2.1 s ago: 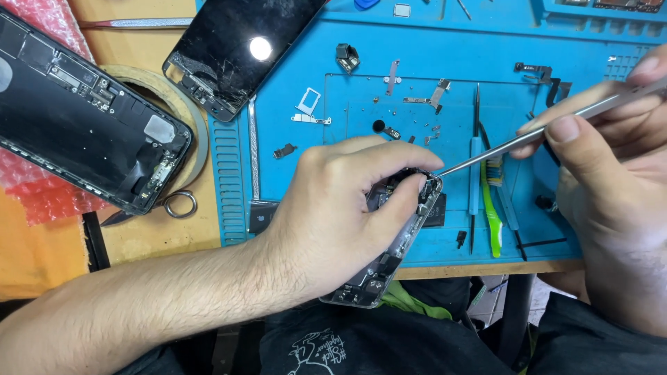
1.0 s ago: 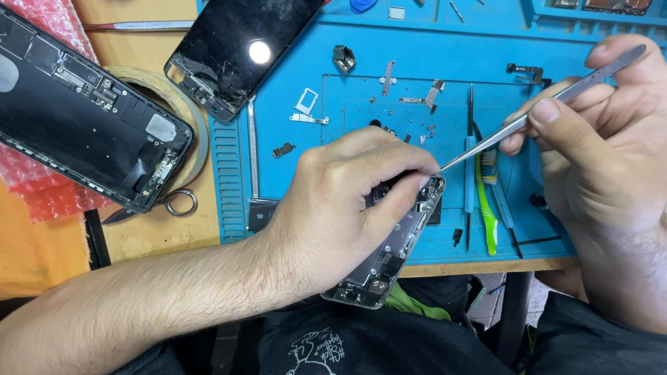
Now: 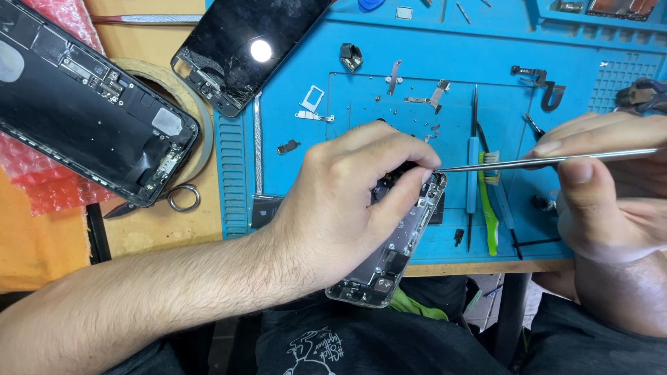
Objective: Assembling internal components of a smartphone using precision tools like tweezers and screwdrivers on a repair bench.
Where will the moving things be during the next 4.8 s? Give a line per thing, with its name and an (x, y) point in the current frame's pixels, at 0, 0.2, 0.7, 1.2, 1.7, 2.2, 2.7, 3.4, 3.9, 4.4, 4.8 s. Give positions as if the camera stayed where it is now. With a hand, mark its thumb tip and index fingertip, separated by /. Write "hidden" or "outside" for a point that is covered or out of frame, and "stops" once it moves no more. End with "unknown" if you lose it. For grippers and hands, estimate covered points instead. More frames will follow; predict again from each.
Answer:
long silver tweezers: (548, 160) (547, 160) (546, 164) (548, 170) (547, 178) (540, 179) (524, 216) (513, 242) (513, 243) (508, 250) (506, 251)
right hand: (573, 155)/(552, 152) (572, 153)/(552, 152) (566, 159)/(550, 156) (569, 175)/(666, 165) (565, 182)/(656, 184) (560, 189)/(651, 192) (529, 223)/(510, 196) (554, 291)/(509, 225) (562, 294)/(509, 224) (555, 313)/(505, 234) (554, 310)/(506, 230)

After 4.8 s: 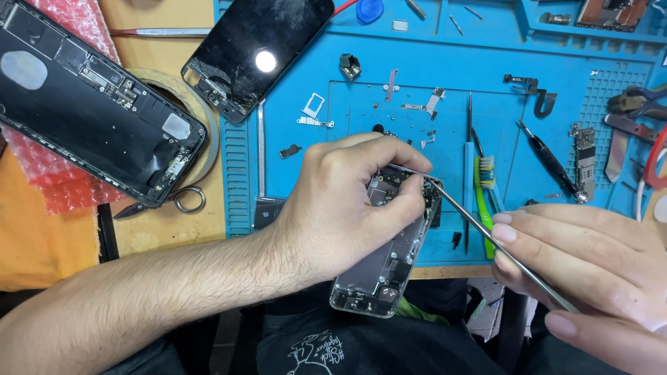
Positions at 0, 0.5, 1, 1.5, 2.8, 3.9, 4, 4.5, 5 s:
long silver tweezers: (502, 250) (506, 238) (511, 235) (513, 234) (512, 234) (515, 229) (514, 229) (549, 216) (566, 198)
left hand: (417, 179)/(424, 172) (418, 173)/(428, 164) (425, 180)/(430, 162) (424, 174)/(431, 158) (419, 168)/(431, 161) (412, 177)/(427, 165) (411, 177)/(423, 170) (415, 179)/(425, 169) (420, 183)/(432, 171)
right hand: (551, 307)/(502, 229) (517, 284)/(514, 242) (516, 270)/(531, 248) (514, 267)/(537, 251) (517, 249)/(515, 225) (517, 243)/(510, 207) (515, 244)/(505, 205) (545, 230)/(542, 193) (582, 226)/(577, 180)

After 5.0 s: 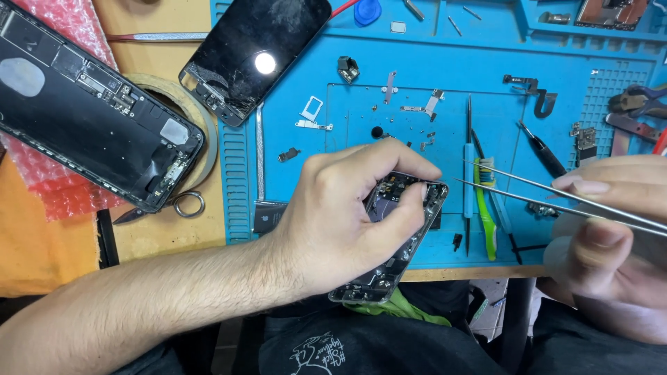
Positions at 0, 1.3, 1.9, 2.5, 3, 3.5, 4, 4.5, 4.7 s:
silver phone rear housing: (388, 241) (401, 240) (414, 230) (433, 250) (421, 247) (431, 248) (433, 250) (436, 255) (441, 259)
long silver tweezers: (566, 201) (570, 197) (588, 193) (624, 183) (493, 220) (498, 221) (498, 227) (507, 239) (514, 247)
left hand: (419, 188)/(432, 177) (422, 181)/(437, 167) (440, 189)/(454, 178) (454, 214)/(463, 197) (443, 201)/(450, 186) (449, 200)/(441, 189) (445, 212)/(433, 198) (458, 222)/(439, 215) (465, 231)/(437, 233)
right hand: (582, 228)/(577, 183) (624, 228)/(586, 185) (651, 213)/(608, 182) (595, 199)/(563, 187) (454, 225)/(475, 236) (456, 223)/(477, 236) (452, 230)/(471, 243) (456, 244)/(473, 244) (456, 251)/(475, 246)

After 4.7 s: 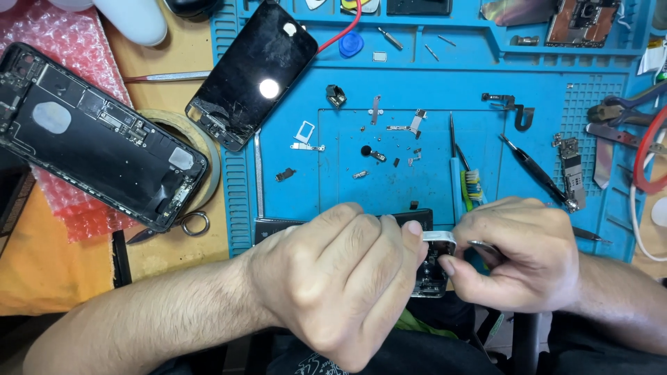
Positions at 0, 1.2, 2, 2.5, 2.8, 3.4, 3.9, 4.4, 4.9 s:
silver phone rear housing: (419, 265) (417, 269) (418, 269) (449, 298) (456, 298) (429, 284) (429, 283) (432, 286) (440, 289)
long silver tweezers: (492, 252) (488, 247) (487, 243) (497, 230) (494, 228) (496, 243) (499, 255) (499, 256) (502, 237)
left hand: (429, 236)/(408, 239) (421, 231)/(409, 232) (419, 225)/(405, 228) (415, 214)/(405, 222) (415, 214)/(407, 217) (427, 247)/(418, 217) (416, 263)/(423, 233) (415, 267)/(426, 234) (430, 242)/(428, 223)
right hand: (438, 258)/(457, 253) (439, 257)/(458, 255) (438, 253)/(455, 255) (457, 245)/(472, 255) (456, 239)/(472, 254) (445, 257)/(467, 262) (445, 271)/(462, 265) (445, 272)/(461, 267) (456, 246)/(477, 253)

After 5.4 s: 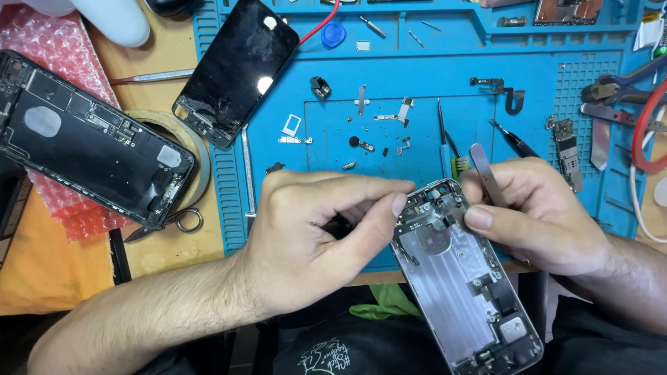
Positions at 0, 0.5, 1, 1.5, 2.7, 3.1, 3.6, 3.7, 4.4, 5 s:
silver phone rear housing: (463, 278) (462, 277) (407, 243) (403, 250) (394, 252) stops
long silver tweezers: (497, 198) (489, 195) (484, 205) (480, 214) (480, 221) (478, 221) (478, 223) (478, 223) (478, 225) (481, 227)
left hand: (401, 201)/(411, 189) (397, 192)/(414, 186) (409, 218)/(417, 175) (413, 223)/(417, 208) (408, 231)/(415, 215) (412, 229)/(414, 213) (413, 235)/(414, 216) stops
right hand: (467, 213)/(483, 228) (465, 207)/(479, 231) (440, 216)/(448, 234) (434, 232)/(441, 247) (431, 247)/(441, 254) (430, 245)/(441, 254) (429, 248)/(441, 255) stops

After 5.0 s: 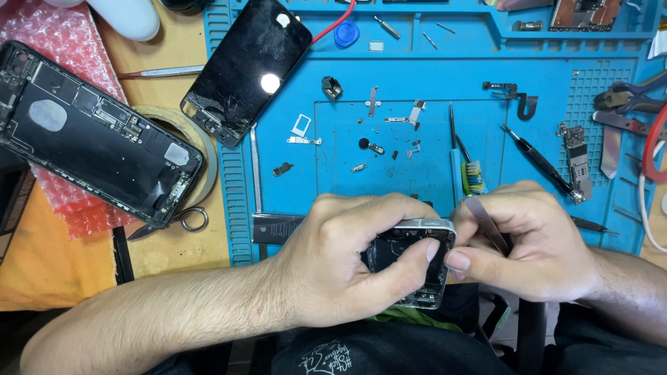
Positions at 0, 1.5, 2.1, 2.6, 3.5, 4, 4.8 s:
silver phone rear housing: (406, 264) (409, 277) (406, 288) (405, 278) (350, 217) (317, 221) (277, 202)
long silver tweezers: (496, 235) (486, 230) (478, 227) (479, 226) (610, 118) (512, 88) (476, 104)
left hand: (430, 245)/(436, 224) (415, 228)/(418, 239) (409, 214)/(427, 222) (412, 213)/(434, 221) (358, 124)/(372, 150) (333, 126)/(353, 144) (282, 114)/(306, 135)
right hand: (445, 258)/(457, 265) (443, 249)/(454, 264) (439, 243)/(451, 266) (437, 243)/(448, 266) (631, 82)/(559, 108) (514, 89)/(511, 79) (498, 108)/(507, 108)

